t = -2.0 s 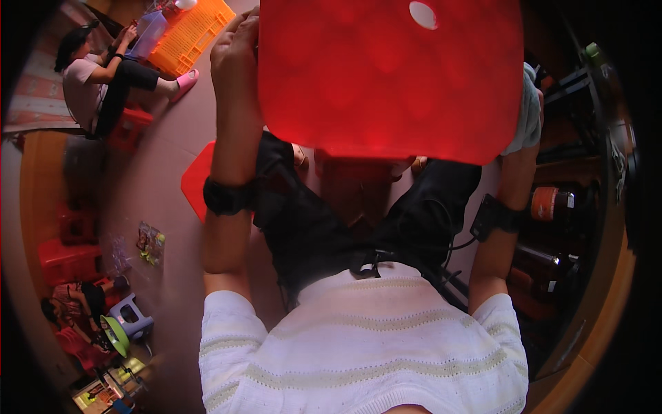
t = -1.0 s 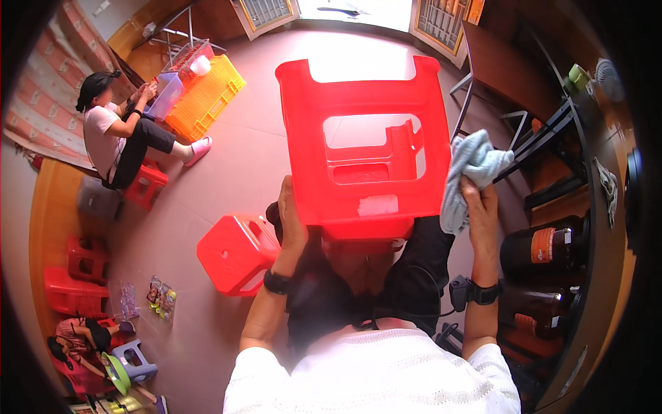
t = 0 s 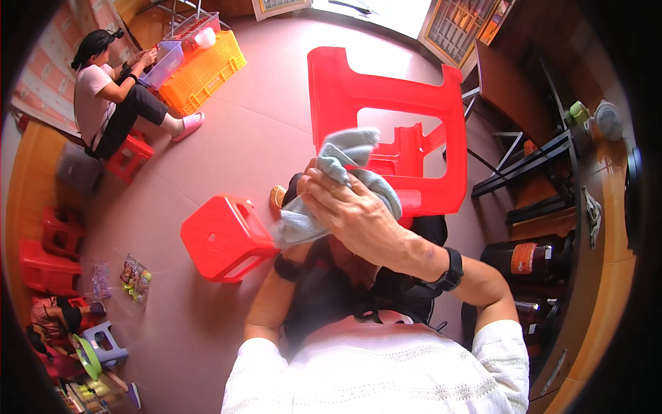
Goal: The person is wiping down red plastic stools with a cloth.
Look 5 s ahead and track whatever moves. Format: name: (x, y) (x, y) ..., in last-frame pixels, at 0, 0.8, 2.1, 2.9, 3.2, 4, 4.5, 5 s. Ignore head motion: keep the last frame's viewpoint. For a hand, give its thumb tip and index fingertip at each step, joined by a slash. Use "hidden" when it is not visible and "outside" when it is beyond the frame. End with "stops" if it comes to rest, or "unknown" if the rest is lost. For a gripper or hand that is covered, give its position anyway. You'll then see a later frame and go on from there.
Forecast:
large red plastic stool: (387, 140) (364, 153) (393, 145) (385, 141) (384, 144) (392, 138) (433, 129) (436, 126)
light blue cloth: (336, 186) (305, 86) (428, 106) (361, 105) (334, 80) (458, 134) (469, 155) (478, 154)
left hand: (321, 182)/(328, 181) (297, 170)/(310, 188) (314, 165)/(328, 172) (312, 162)/(324, 168) (315, 161)/(329, 175) (336, 167)/(333, 161) (459, 182)/(454, 164) (468, 170)/(446, 171)
right hand: (332, 215)/(311, 193) (300, 85)/(301, 87) (453, 107)/(449, 80) (377, 134)/(370, 116) (345, 102)/(334, 85) (471, 126)/(458, 110) (471, 177)/(476, 137) (485, 155)/(481, 130)

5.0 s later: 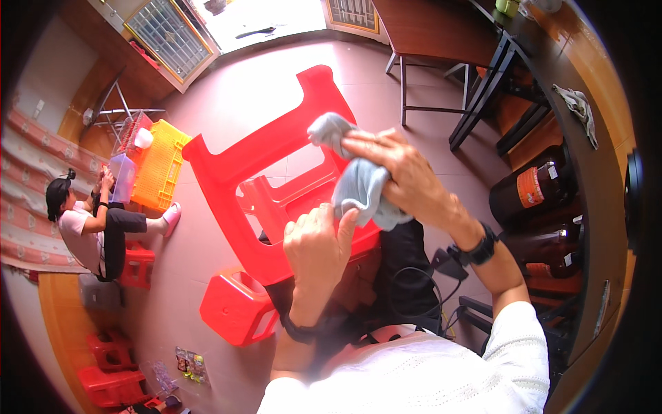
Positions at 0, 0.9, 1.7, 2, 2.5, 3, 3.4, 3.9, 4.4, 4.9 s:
large red plastic stool: (288, 181) (285, 183) (293, 240) (286, 210) (270, 215) (267, 226) (269, 224) (244, 231) (245, 232) (252, 225)
light blue cloth: (360, 178) (339, 149) (240, 172) (220, 262) (279, 295) (348, 265) (346, 210) (211, 195) (211, 218) (290, 193)
left hand: (352, 209)/(331, 218) (358, 211)/(329, 208) (253, 275)/(259, 300) (228, 274)/(245, 288) (211, 276)/(227, 283) (238, 255)/(199, 240) (236, 263)/(199, 244) (222, 264)/(190, 248) (225, 264)/(191, 251) (227, 263)/(199, 247)
right hand: (373, 171)/(352, 143) (348, 161)/(325, 129) (246, 143)/(215, 121) (240, 257)/(210, 240) (301, 306)/(272, 300) (357, 275)/(338, 260) (355, 182)/(338, 160) (227, 202)/(181, 188) (205, 232)/(177, 225) (310, 192)/(265, 186)

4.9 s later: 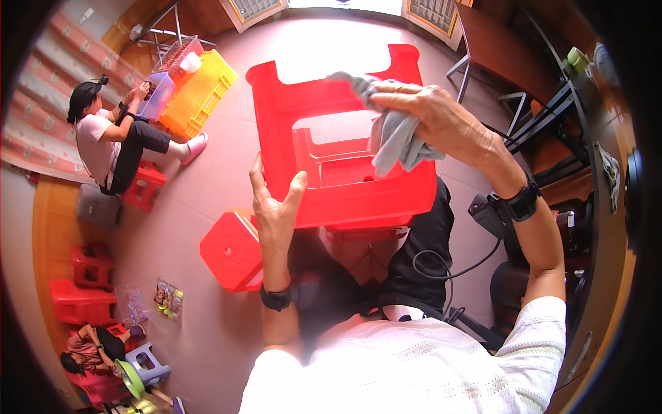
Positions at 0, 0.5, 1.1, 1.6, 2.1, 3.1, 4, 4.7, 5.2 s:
large red plastic stool: (341, 145) (348, 136) (359, 133) (344, 137) (349, 134) (366, 119) (395, 120) (401, 133) (397, 125)
light blue cloth: (395, 124) (422, 152) (405, 87) (349, 104) (330, 102) (431, 120) (423, 75) (444, 157) (411, 193)
left hand: (303, 174)/(267, 155) (405, 186)/(394, 170) (418, 174)/(396, 171) (414, 183)/(394, 168) (414, 185)/(392, 178) (420, 174)/(401, 170) (427, 167)/(411, 170) (425, 173)/(409, 173) (321, 184)/(319, 174)
right hand: (412, 130)/(375, 109) (435, 159)/(425, 130) (419, 74)/(407, 51) (354, 107)/(314, 95) (340, 114)/(291, 107) (439, 115)/(427, 87) (430, 63)/(422, 37) (455, 155)/(457, 127) (396, 208)/(399, 165)

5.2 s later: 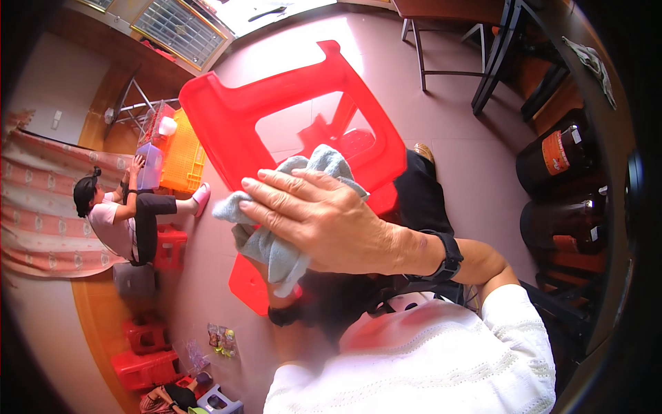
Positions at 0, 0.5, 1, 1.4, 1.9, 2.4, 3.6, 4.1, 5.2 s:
large red plastic stool: (300, 135) (274, 164) (251, 171) (262, 169) (263, 190) (259, 187) (280, 170) (280, 166) (289, 151)
light blue cloth: (284, 217) (318, 196) (325, 178) (302, 215) (177, 201) (205, 196) (224, 177) (306, 111) (368, 192)
left hand: (243, 221)/(244, 211) (247, 232)/(239, 228) (205, 228)/(222, 215) (204, 225)/(222, 204) (208, 231)/(227, 215) (210, 227)/(226, 213) (232, 222)/(236, 208) (226, 214)/(235, 211) (295, 179)/(294, 182)
right hand: (279, 234)/(250, 203) (328, 208)/(311, 188) (330, 178)/(326, 137) (305, 232)/(288, 206) (178, 182)/(141, 181) (223, 174)/(192, 180) (221, 188)/(194, 193) (318, 81)/(284, 77) (386, 214)/(377, 175)

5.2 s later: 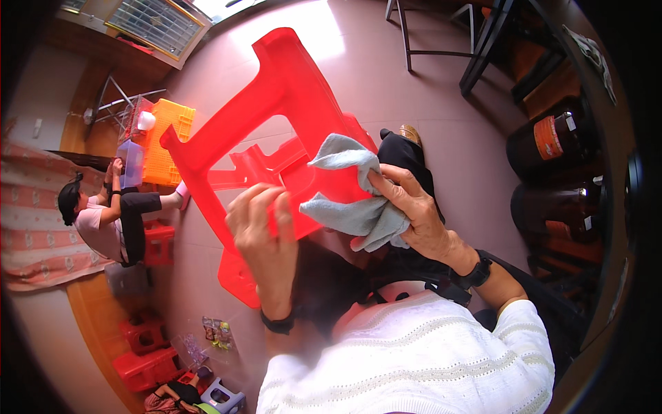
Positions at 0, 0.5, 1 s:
large red plastic stool: (264, 155) (249, 163) (224, 200)
light blue cloth: (357, 197) (307, 188) (213, 198)
left hand: (273, 188)/(272, 190) (262, 208)/(260, 236) (221, 257)/(223, 277)
right hand: (377, 219)/(367, 178) (322, 192)/(300, 147) (244, 196)/(207, 161)

